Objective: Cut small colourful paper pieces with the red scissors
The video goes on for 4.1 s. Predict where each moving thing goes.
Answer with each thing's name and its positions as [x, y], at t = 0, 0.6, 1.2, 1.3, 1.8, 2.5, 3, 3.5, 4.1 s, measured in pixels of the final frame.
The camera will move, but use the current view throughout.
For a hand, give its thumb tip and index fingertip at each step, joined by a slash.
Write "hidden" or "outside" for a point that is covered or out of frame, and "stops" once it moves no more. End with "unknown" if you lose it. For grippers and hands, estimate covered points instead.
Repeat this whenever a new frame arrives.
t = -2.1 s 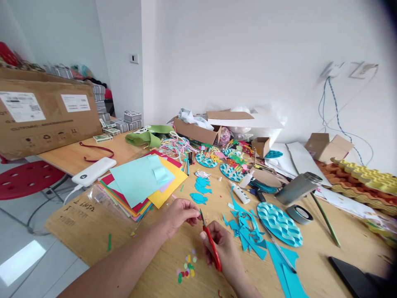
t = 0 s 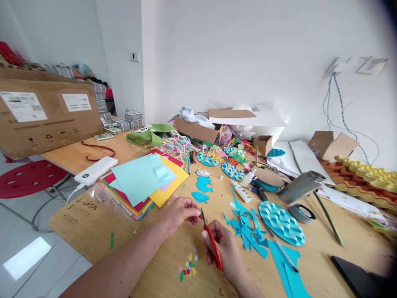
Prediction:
red-handled scissors: [210, 236] [210, 237] [218, 231] stops
left hand: [202, 213]/[200, 213] [199, 214]/[197, 214] [184, 266]/[186, 271] [185, 266]/[186, 270] [185, 203]/[182, 204] [175, 208]/[174, 209] [172, 216]/[172, 217] [169, 215]/[171, 219] unknown
right hand: [199, 231]/[208, 238] [199, 232]/[209, 239] [208, 226]/[216, 233] stops

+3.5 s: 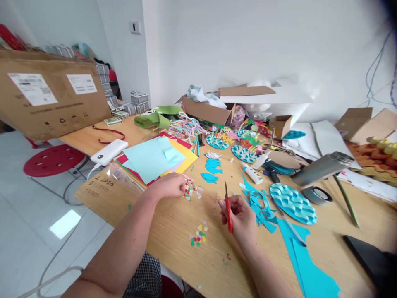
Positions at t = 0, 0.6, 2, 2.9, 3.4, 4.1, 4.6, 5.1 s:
red-handled scissors: [228, 208] [228, 206] [225, 202] [228, 202] [230, 201] [227, 201] [227, 201] [239, 193]
small pale yellow paper piece: hidden hidden [208, 189] [217, 199] [219, 202] [218, 200] [219, 201] [210, 184]
right hand: [219, 201]/[227, 206] [218, 201]/[227, 207] [216, 204]/[224, 201] [219, 199]/[228, 201] [224, 197]/[227, 200] [220, 199]/[227, 201] [221, 198]/[227, 200] [234, 189]/[235, 189]

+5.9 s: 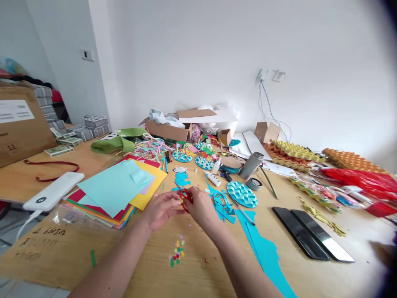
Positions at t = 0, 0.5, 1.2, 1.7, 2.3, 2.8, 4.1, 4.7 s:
red-handled scissors: [185, 198] [179, 199] [179, 200] [179, 200] [179, 199] [179, 199] [179, 198] [176, 195]
left hand: [180, 202]/[179, 201] [177, 197]/[176, 196] [174, 196]/[174, 193] [174, 196]/[174, 193] [174, 196]/[174, 193] [174, 196]/[174, 193] [173, 195]/[173, 192] [170, 193]/[169, 190]
right hand: [187, 198]/[187, 196] [181, 202]/[182, 203] [231, 216]/[225, 214] [233, 220]/[227, 223] [225, 215]/[219, 216] [224, 213]/[219, 216] [227, 218]/[214, 218] [218, 211]/[207, 206]

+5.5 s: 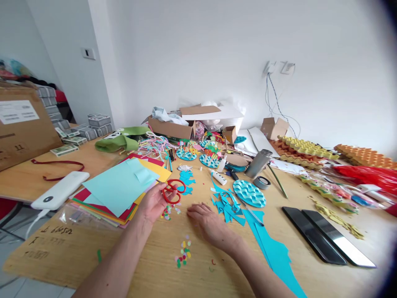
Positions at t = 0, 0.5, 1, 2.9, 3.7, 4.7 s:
right hand: [199, 221]/[186, 217] [206, 230]/[190, 228] [201, 213]/[187, 206] unknown

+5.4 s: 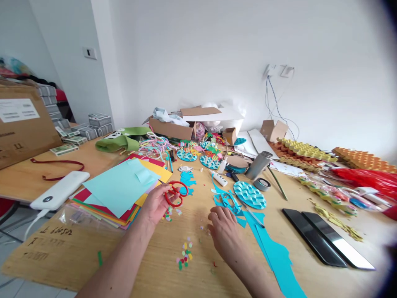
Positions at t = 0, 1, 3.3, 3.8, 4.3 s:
red-handled scissors: [174, 192] [175, 180] [183, 187] [186, 190] [189, 188]
left hand: [171, 188]/[170, 186] [172, 175]/[170, 173] [179, 185]/[177, 183] [185, 187]/[184, 187] [188, 188]/[186, 189]

